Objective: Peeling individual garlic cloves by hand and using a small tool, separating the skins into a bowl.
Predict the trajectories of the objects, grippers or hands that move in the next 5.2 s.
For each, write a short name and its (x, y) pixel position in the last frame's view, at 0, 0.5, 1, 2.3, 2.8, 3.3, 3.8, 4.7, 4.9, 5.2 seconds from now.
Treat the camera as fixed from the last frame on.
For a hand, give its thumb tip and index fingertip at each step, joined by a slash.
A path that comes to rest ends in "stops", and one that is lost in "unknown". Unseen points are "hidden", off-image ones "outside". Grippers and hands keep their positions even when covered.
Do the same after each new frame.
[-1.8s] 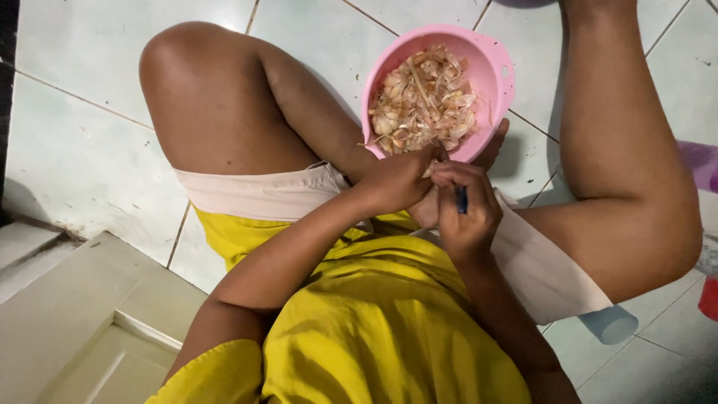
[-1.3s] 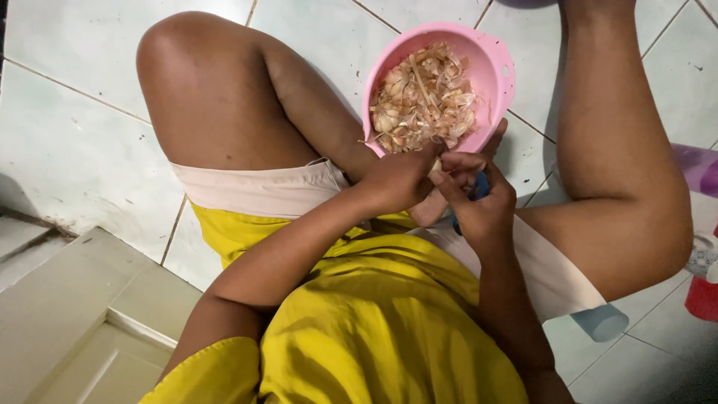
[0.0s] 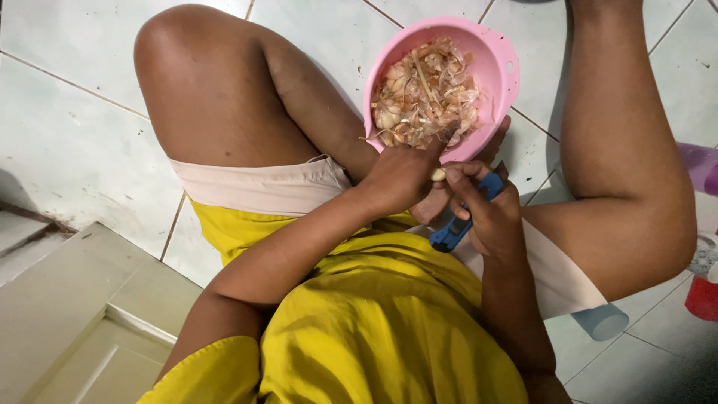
blue utility knife: (468, 211) (465, 209) (498, 187) (465, 186) (540, 78) (436, 124) (510, 167) (466, 175) (466, 179) (463, 181)
garlic bulb with stem: hidden hidden hidden hidden hidden (411, 119) (451, 149) (431, 158) stops
left hand: (426, 178)/(447, 131) (434, 175)/(468, 129) (439, 166)/(458, 115) (438, 171)/(445, 114) (445, 189)/(460, 184) (450, 198)/(439, 197) (429, 182)/(435, 167) (420, 172)/(421, 151) stops
right hand: (453, 171)/(449, 170) (463, 161)/(468, 157) (490, 146)/(488, 132) (421, 181)/(429, 159) (494, 60)/(498, 43) (408, 129)/(413, 116) (470, 160)/(474, 142) (435, 176)/(438, 162) stops

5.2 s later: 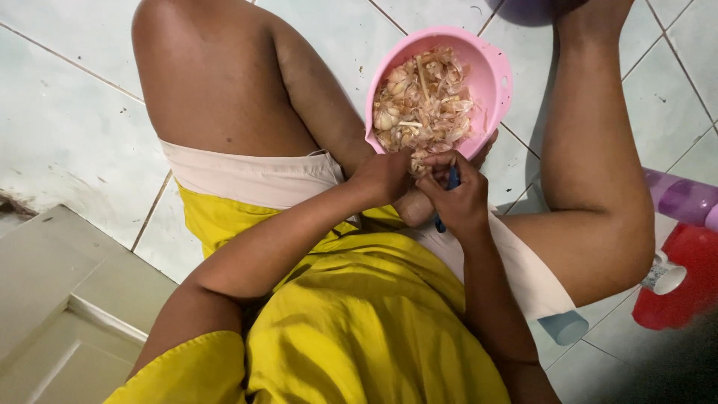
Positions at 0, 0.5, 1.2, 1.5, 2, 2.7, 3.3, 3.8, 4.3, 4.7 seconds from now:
blue utility knife: (451, 186) (449, 187) (455, 189) (463, 191) (462, 182) (477, 208) (471, 191) (482, 222) (465, 216) (454, 208)
slender garlic clove: hidden hidden hidden hidden hidden (427, 170) (429, 165) (428, 173) (420, 174) (414, 179)
left hand: (408, 178)/(407, 159) (420, 166)/(421, 154) (425, 159)/(417, 169) (418, 164)/(420, 166) (423, 162)/(419, 172) (429, 179)/(440, 174) (435, 179)/(447, 162) (424, 187)/(427, 197) (414, 189)/(414, 202) (411, 192)/(409, 205)
right hand: (423, 180)/(425, 165) (431, 162)/(441, 144) (433, 163)/(440, 144) (442, 161)/(444, 150) (429, 170)/(430, 163) (459, 169)/(457, 154) (439, 173)/(438, 166) (470, 176)/(469, 156) (450, 217)/(437, 200) (430, 205)/(428, 171)

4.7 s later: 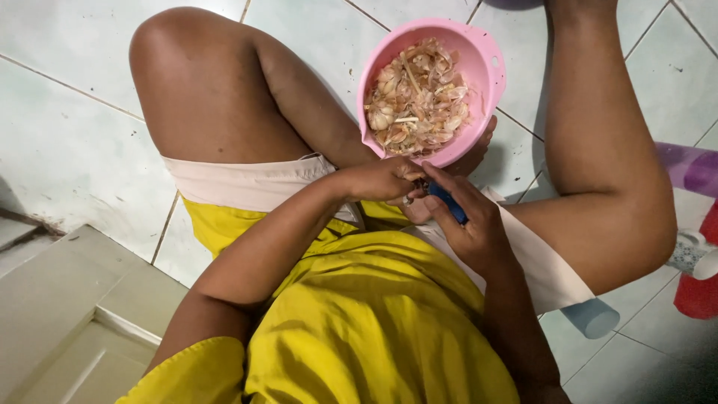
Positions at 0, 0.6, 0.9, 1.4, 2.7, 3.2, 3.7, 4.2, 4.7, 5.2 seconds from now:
blue utility knife: (448, 203) (446, 204) (448, 202) (452, 203) (460, 203) (452, 190) (460, 199) (473, 199) (475, 194) (465, 199)
slender garlic clove: (413, 177) (412, 182) (415, 184) (419, 192) (421, 192) (427, 162) (422, 178) (423, 181) (427, 183) (425, 193)
left hand: (411, 190)/(409, 204) (409, 198)/(406, 212) (415, 198)/(407, 211) (414, 202)/(409, 211) (418, 200)/(413, 199) (429, 185)/(430, 179) (426, 195)/(430, 198) (425, 197)/(416, 209) (423, 197)/(416, 208) (422, 202)/(411, 212)
right hand: (423, 202)/(419, 168) (425, 203)/(421, 179) (422, 202)/(420, 182) (425, 204)/(422, 188) (426, 186)/(429, 186) (424, 164)/(430, 168) (424, 177)/(427, 175) (444, 175)/(451, 175) (435, 185)/(439, 168) (438, 188)/(435, 189)

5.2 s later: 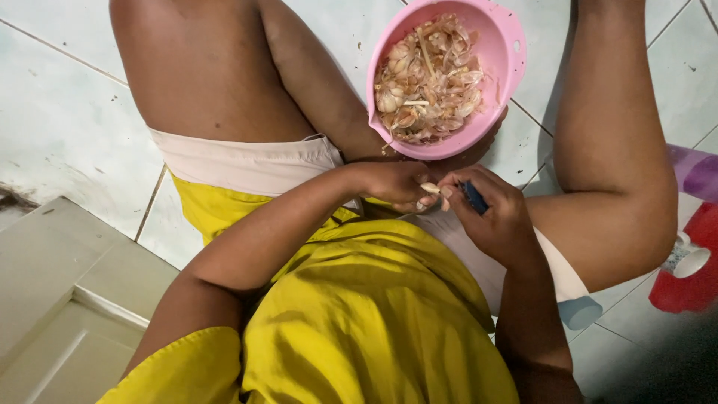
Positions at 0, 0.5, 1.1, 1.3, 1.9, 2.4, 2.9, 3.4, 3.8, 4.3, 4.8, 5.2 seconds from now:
blue utility knife: (475, 199) (471, 201) (463, 204) (474, 201) (509, 194) (503, 201) (482, 220) (494, 231) (510, 151) (474, 192) (465, 184) (467, 183)
slender garlic clove: (431, 189) (423, 186) (432, 172) (434, 175) (440, 178) (453, 173) (435, 171) stops
left hand: (426, 197)/(415, 208) (427, 192)/(409, 204) (425, 194)/(427, 195) (424, 197)/(420, 203) (422, 190)/(416, 202) (428, 189)/(435, 191) (432, 192)/(445, 181) (427, 189)/(434, 193) (428, 187)/(434, 192) (427, 192)/(427, 190) (430, 189)/(436, 190) (432, 188)/(440, 182)
right hand: (447, 185)/(443, 186) (433, 198)/(435, 189) (432, 186)/(433, 184) (437, 183)/(443, 186) (470, 173)/(466, 170) (470, 172)/(466, 162) (452, 189)/(446, 180) (450, 209)/(454, 198) (486, 124)/(481, 109) (437, 187)/(438, 171) (424, 179)/(431, 166) (426, 185)/(428, 165)

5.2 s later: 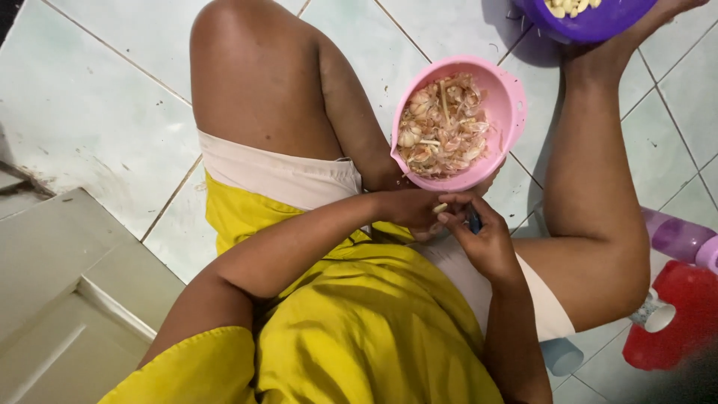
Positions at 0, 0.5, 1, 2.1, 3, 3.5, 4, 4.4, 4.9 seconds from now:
blue utility knife: (473, 220) (469, 221) (465, 216) (493, 203) (517, 173) (474, 190) (479, 188) (470, 154) (472, 154)
slender garlic clove: (440, 208) (437, 201) (438, 193) (434, 185) hidden hidden hidden hidden hidden
left hand: (439, 222)/(446, 218) (434, 220)/(452, 198) (436, 213)/(444, 190) (441, 202)/(459, 176) (437, 162)/(463, 135) (430, 155)/(450, 121) (428, 155)/(445, 124) (425, 145)/(430, 112) (419, 148)/(429, 118)
right hand: (437, 217)/(441, 200) (438, 212)/(440, 195) (447, 200)/(447, 183) (463, 181)/(465, 164) (494, 152)/(493, 140) (440, 177)/(447, 169) (455, 162)/(466, 149) (458, 151)/(482, 119) (373, 212)/(389, 190)

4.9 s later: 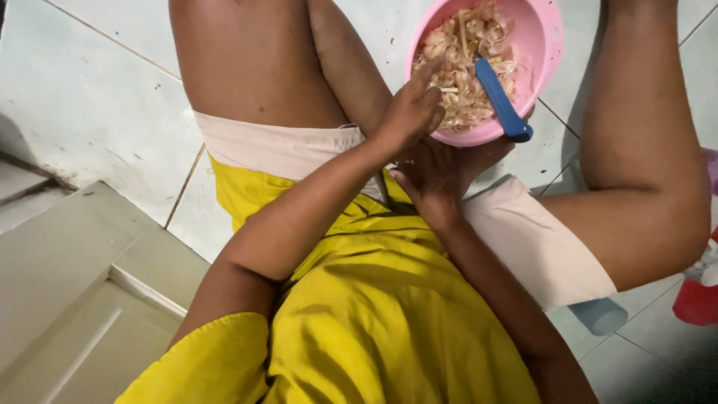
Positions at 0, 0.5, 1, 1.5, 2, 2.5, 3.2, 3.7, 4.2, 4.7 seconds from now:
left hand: (436, 97)/(446, 61) (436, 100)/(453, 68) (433, 97)/(452, 66) (436, 96)/(455, 84) (430, 94)/(451, 66) (432, 94)/(452, 70) (426, 83)/(450, 63) (438, 110)/(463, 84) (440, 123)/(450, 108) (438, 109)/(454, 81)
right hand: (393, 175)/(408, 149) (403, 172)/(404, 154) (473, 157)/(467, 138) (422, 167)/(423, 150) (474, 129)/(478, 108) (391, 172)/(386, 155) (454, 87)/(467, 54) (490, 79)/(491, 65) (453, 86)/(455, 80) (502, 79)/(503, 65)

